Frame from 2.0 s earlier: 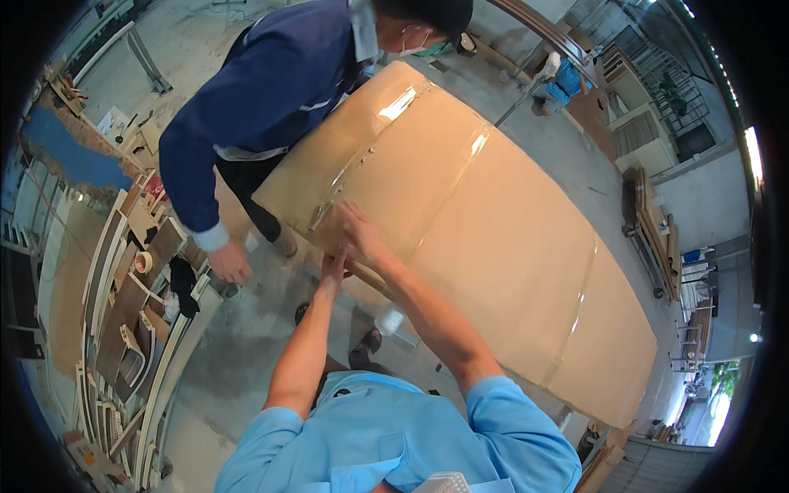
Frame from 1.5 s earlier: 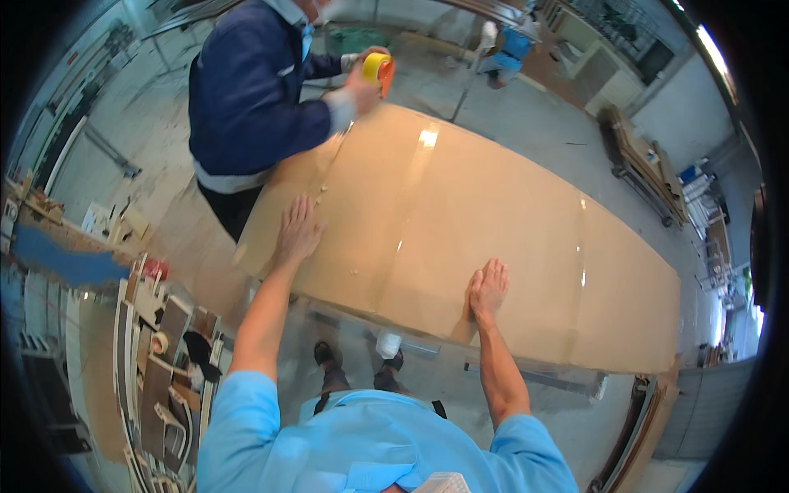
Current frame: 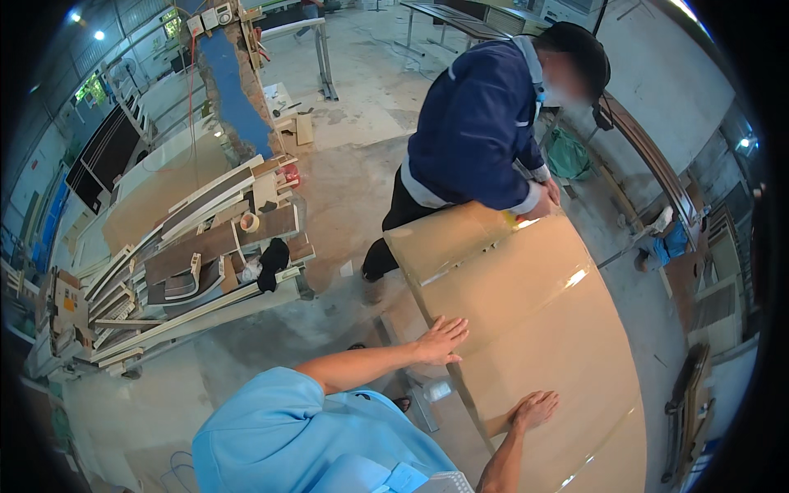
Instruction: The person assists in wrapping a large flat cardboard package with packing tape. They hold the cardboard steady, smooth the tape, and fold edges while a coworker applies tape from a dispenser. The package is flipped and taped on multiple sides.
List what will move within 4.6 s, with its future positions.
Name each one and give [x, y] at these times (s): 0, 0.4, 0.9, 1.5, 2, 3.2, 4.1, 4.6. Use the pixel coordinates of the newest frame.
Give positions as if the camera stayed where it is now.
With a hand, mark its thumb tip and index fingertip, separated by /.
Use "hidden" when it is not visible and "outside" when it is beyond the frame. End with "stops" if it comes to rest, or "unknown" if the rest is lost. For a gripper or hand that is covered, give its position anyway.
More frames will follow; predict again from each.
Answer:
left hand: [458, 360]/[465, 329] [456, 359]/[465, 326] [456, 360]/[465, 326] [448, 336]/[451, 326] [376, 235]/[385, 236] [409, 259]/[412, 270] [417, 265]/[416, 280] [417, 265]/[416, 276]

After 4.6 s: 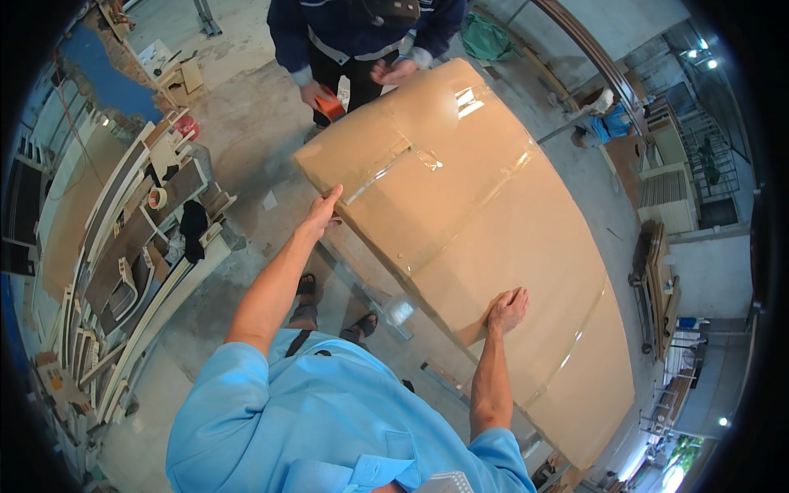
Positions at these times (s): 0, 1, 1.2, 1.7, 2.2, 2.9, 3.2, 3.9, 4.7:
left hand: [339, 185]/[342, 196] [343, 185]/[342, 193] [344, 184]/[344, 195] [353, 194]/[353, 205] [353, 194]/[354, 204] [353, 195]/[352, 207] [355, 194]/[355, 206] [312, 217]/[315, 219] [285, 154]/[294, 155]

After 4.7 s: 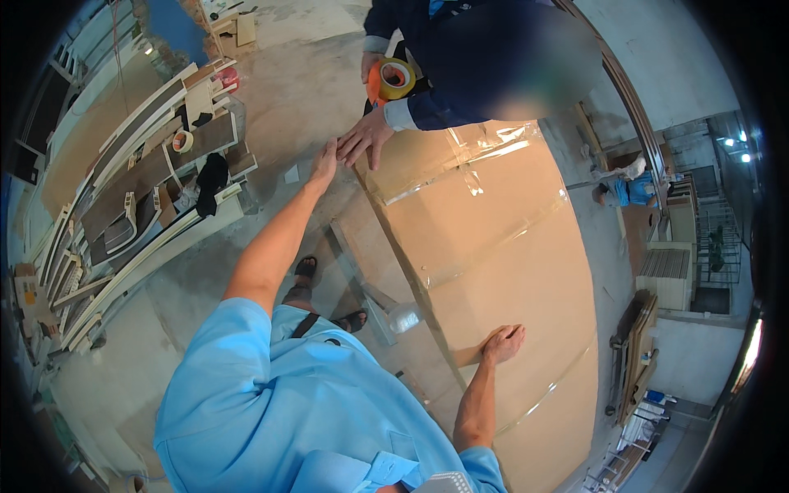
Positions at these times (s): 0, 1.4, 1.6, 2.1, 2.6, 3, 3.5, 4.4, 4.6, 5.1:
large flat cardboard package: [524, 314] [516, 306] [514, 310] [518, 319] [518, 320] [519, 315] [518, 313] [518, 304] [521, 304] [522, 294]
left hand: [334, 136]/[340, 139] [362, 165]/[373, 170] [381, 185]/[384, 190] [379, 185]/[381, 195] [379, 187]/[382, 202] [373, 179]/[358, 176] [396, 189]/[388, 158] [396, 197]/[374, 157] unknown
right hand: [511, 327]/[521, 326] [513, 327]/[516, 331] [506, 327]/[511, 333] [499, 324]/[513, 329] [498, 324]/[513, 329] [498, 324]/[512, 328] [497, 324]/[512, 329] [496, 322]/[510, 325] [497, 323]/[510, 327] [487, 356]/[501, 361]

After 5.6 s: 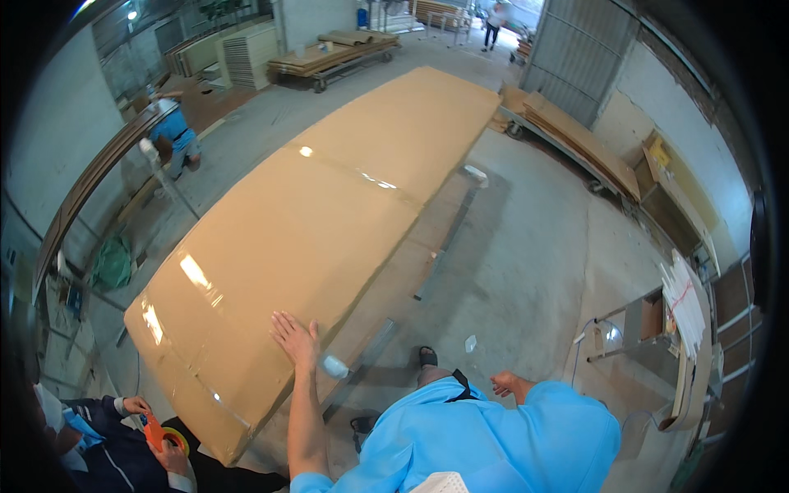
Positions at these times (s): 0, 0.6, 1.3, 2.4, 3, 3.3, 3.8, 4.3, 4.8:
large flat cardboard package: [314, 216] [314, 216] [314, 216] [399, 137] [393, 139] [405, 128] [412, 122] [423, 114] [420, 113]
left hand: [314, 323]/[282, 314] [333, 246]/[307, 245] [465, 163]/[453, 141] [483, 143]/[468, 123] [486, 138]/[468, 118] [482, 131]/[475, 119] [483, 135]/[475, 125] [486, 130]/[477, 122] [493, 132]/[478, 117]
right hand: [487, 375]/[491, 383] [502, 321]/[498, 327] [539, 272]/[535, 279] [482, 120]/[481, 126] [486, 122]/[478, 125] [486, 128]/[479, 132] [481, 122]/[469, 128] [481, 98]/[471, 105] [483, 99]/[477, 106]

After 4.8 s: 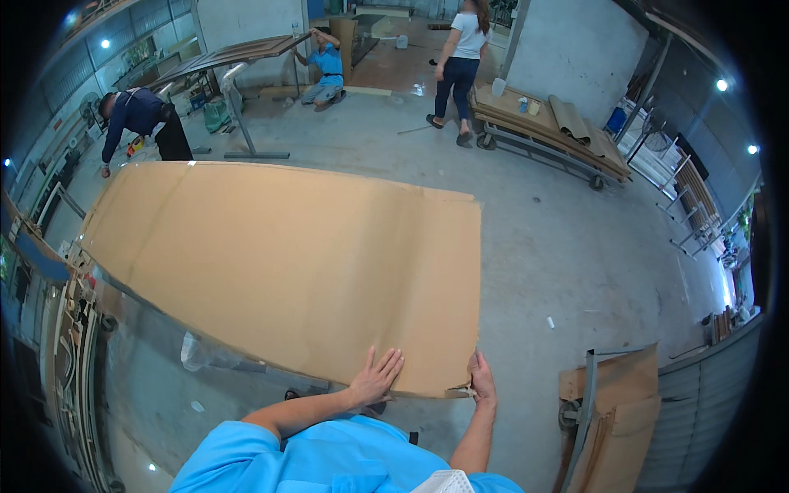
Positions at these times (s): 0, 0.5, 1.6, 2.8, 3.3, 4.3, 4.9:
large flat cardboard package: [253, 246] [251, 245] [245, 251] [235, 243] [235, 240] [243, 234] [243, 238]
left hand: [391, 400]/[401, 360] [392, 401]/[402, 360] [416, 400]/[426, 376] [359, 373]/[357, 339] [353, 318]/[351, 294] unknown
right hand: [472, 356]/[468, 349] [448, 397]/[454, 390] [462, 396]/[458, 399] [471, 378]/[473, 377] [355, 336]/[366, 313] [326, 309]/[348, 289] [324, 310]/[346, 289]

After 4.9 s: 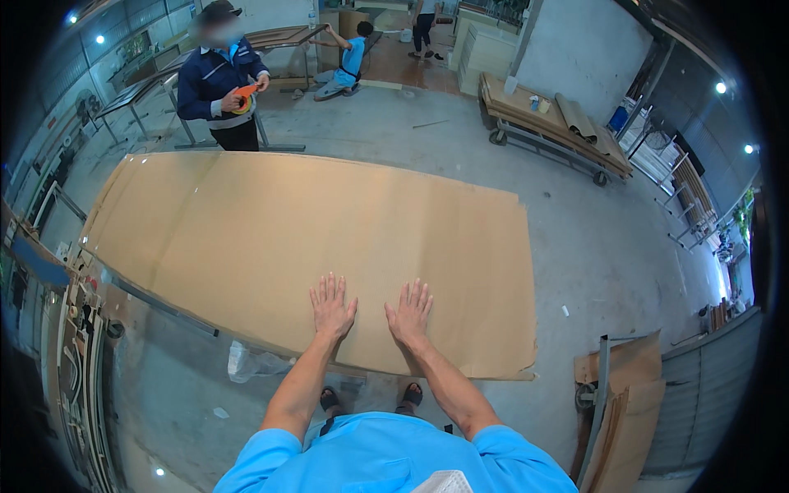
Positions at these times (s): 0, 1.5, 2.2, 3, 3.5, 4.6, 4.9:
large flat cardboard package: [284, 234] [289, 238] [285, 260] [296, 278] [307, 296] [281, 241] [279, 237]
strip of clear packing tape: hidden hidden [339, 238] [341, 301] [348, 295] [358, 267] [359, 266]
left hand: [355, 301]/[341, 277] [340, 339]/[317, 308] [312, 300]/[308, 295] [327, 361]/[328, 356] [333, 368]/[336, 370] [332, 361]/[331, 356] [336, 354]/[335, 348]
right hand: [387, 306]/[408, 284] [386, 307]/[406, 285] [393, 303]/[412, 280] [403, 309]/[417, 281] stops

